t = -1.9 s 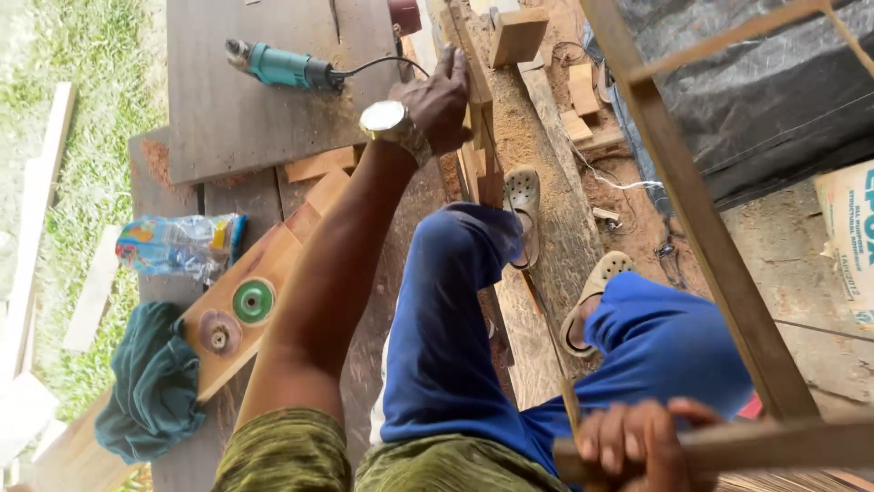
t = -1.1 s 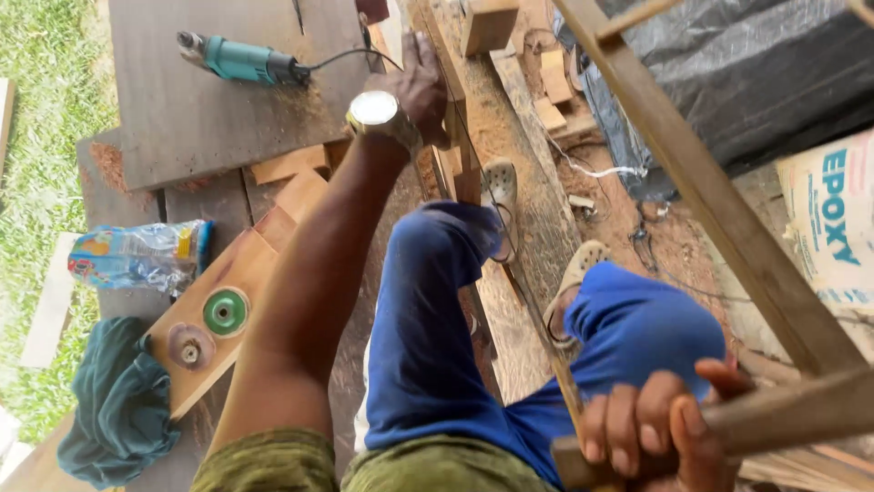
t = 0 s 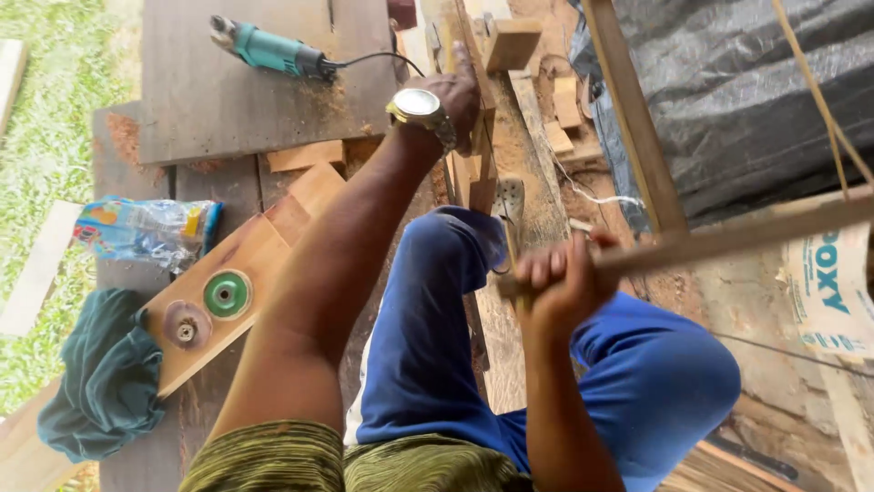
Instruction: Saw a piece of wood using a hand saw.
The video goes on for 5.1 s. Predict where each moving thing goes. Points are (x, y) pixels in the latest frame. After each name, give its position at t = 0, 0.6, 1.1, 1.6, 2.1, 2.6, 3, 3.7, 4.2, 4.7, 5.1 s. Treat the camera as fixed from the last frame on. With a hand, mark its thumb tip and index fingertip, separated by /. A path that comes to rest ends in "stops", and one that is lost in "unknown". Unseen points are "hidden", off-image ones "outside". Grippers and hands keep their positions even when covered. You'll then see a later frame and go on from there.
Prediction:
wooden frame bow saw: (623, 90) (664, 147) (648, 141) (631, 112) (654, 177) (630, 92) (651, 155) (598, 61) (592, 17) (613, 18) (627, 43)
left hand: (473, 147)/(456, 44) (470, 97)/(461, 44) (467, 90)/(459, 39) (472, 92)/(457, 43) (469, 97)/(459, 49) (463, 95)/(457, 40) (465, 97)/(458, 44) (458, 252)/(446, 216) (456, 246)/(446, 215) (462, 242)/(454, 216) (467, 243)/(460, 217)
right hand: (580, 245)/(598, 239) (648, 389)/(672, 362) (615, 289)/(638, 271) (577, 249)/(599, 241) (624, 418)/(644, 395) (580, 219)/(600, 211) (618, 405)/(633, 395) (574, 214)/(583, 212) (588, 183)/(624, 155) (603, 186)/(644, 141) (590, 197)/(621, 153)

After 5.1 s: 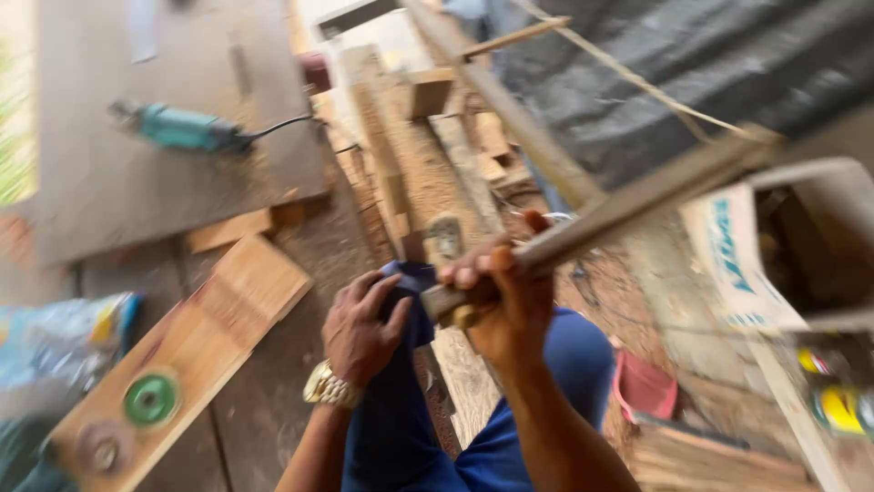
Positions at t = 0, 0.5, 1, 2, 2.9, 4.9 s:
wooden frame bow saw: (512, 112) (549, 125) (554, 133) (514, 121) (497, 116) (525, 93)
left hand: (408, 300)/(397, 275) (423, 305)/(410, 279) (442, 310)/(422, 289) (449, 310)/(439, 274) (450, 232)/(388, 196) unknown
right hand: (507, 253)/(529, 206) (514, 245)/(533, 203) (507, 252)/(522, 212) (512, 269)/(523, 227) (524, 269)/(530, 233) (461, 268)/(475, 238)

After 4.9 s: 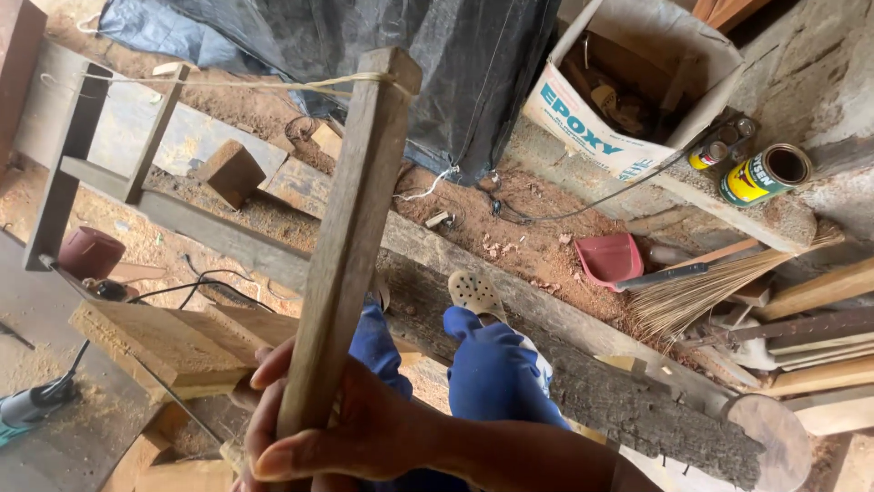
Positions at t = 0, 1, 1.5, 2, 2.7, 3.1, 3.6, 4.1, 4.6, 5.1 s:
wooden frame bow saw: (205, 230) (142, 275) (72, 268) (87, 329) (100, 314) (125, 344) (137, 347) (116, 353) (80, 326) (165, 297)
right hand: (268, 471)/(275, 407) (260, 466)/(238, 384) (256, 484)/(228, 391) (271, 464)/(244, 399) (282, 433)/(257, 376) (300, 421)/(274, 381) (304, 407)/(280, 378) (278, 427)/(254, 383) (231, 444)/(263, 322) (301, 438)/(320, 354)

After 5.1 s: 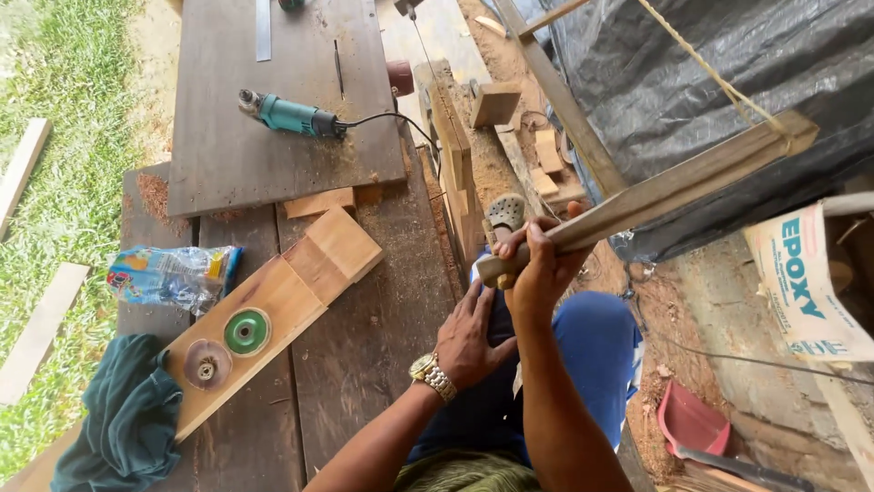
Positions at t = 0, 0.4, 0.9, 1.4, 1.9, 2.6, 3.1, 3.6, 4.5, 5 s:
wooden frame bow saw: (563, 98) (565, 98) (577, 139) (604, 172) (575, 124) (567, 121) (606, 189) (577, 128) (580, 136) (604, 178)
right hand: (531, 234)/(576, 204) (537, 203)/(592, 176) (555, 247)/(562, 255) (624, 391)/(626, 395) (565, 219)/(567, 225) (567, 246)/(575, 241) (617, 387)/(621, 380) (547, 210)/(553, 218) (553, 220)/(559, 229) (606, 371)/(611, 372)

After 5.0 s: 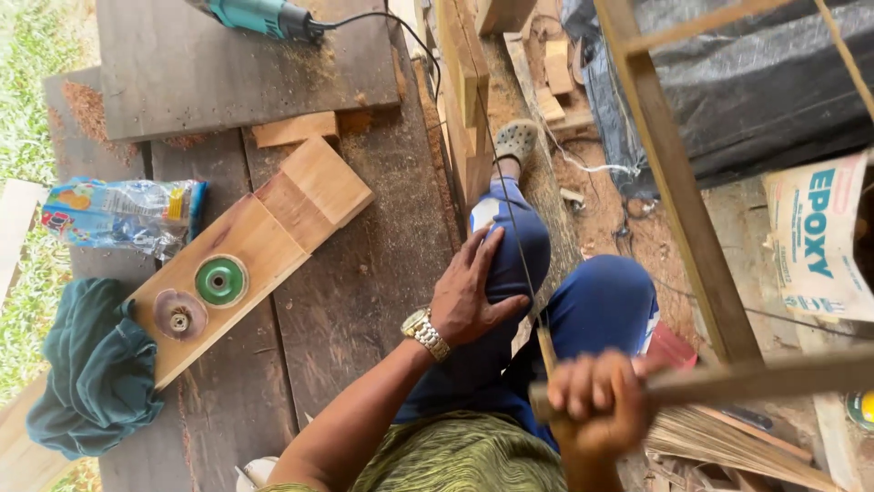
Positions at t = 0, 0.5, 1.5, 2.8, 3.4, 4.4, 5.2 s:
wooden frame bow saw: (661, 130) (669, 140) (678, 169) (670, 104) (643, 88) (706, 64) (654, 89)
right hand: (630, 365)/(635, 366) (619, 293)/(629, 297) (637, 410)/(642, 414) (589, 210)/(600, 218) (580, 224)/(583, 241) (640, 241)/(656, 242) (637, 229)/(651, 224)

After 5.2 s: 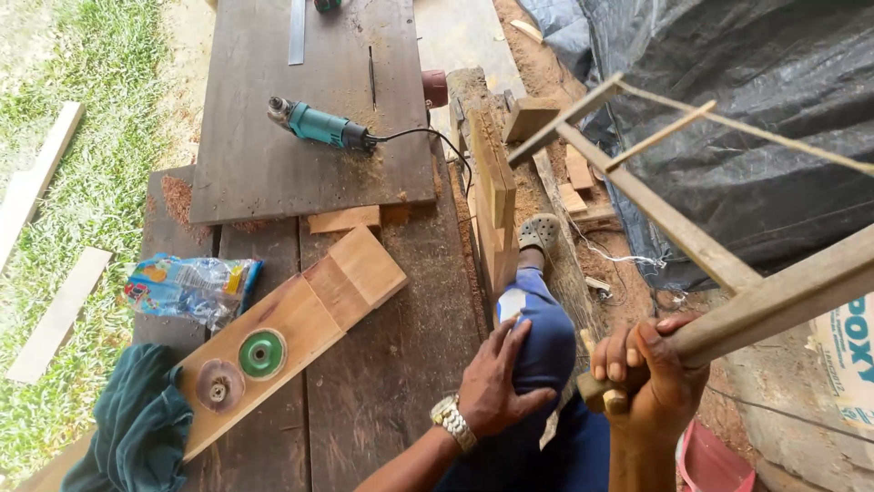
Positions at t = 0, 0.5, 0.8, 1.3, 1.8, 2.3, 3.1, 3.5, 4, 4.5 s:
wooden frame bow saw: (655, 212) (617, 187) (619, 189) (622, 194) (657, 213) (638, 220) (615, 239) (699, 256) (711, 224) (701, 230)
left hand: (550, 397)/(524, 320) (522, 370)/(528, 339) (537, 380)/(531, 368) (560, 394)/(537, 319) (556, 398)/(524, 317) (523, 458)/(530, 390) (527, 447)/(530, 382) stops
right hand: (652, 331)/(665, 328) (646, 298)/(660, 287) unknown

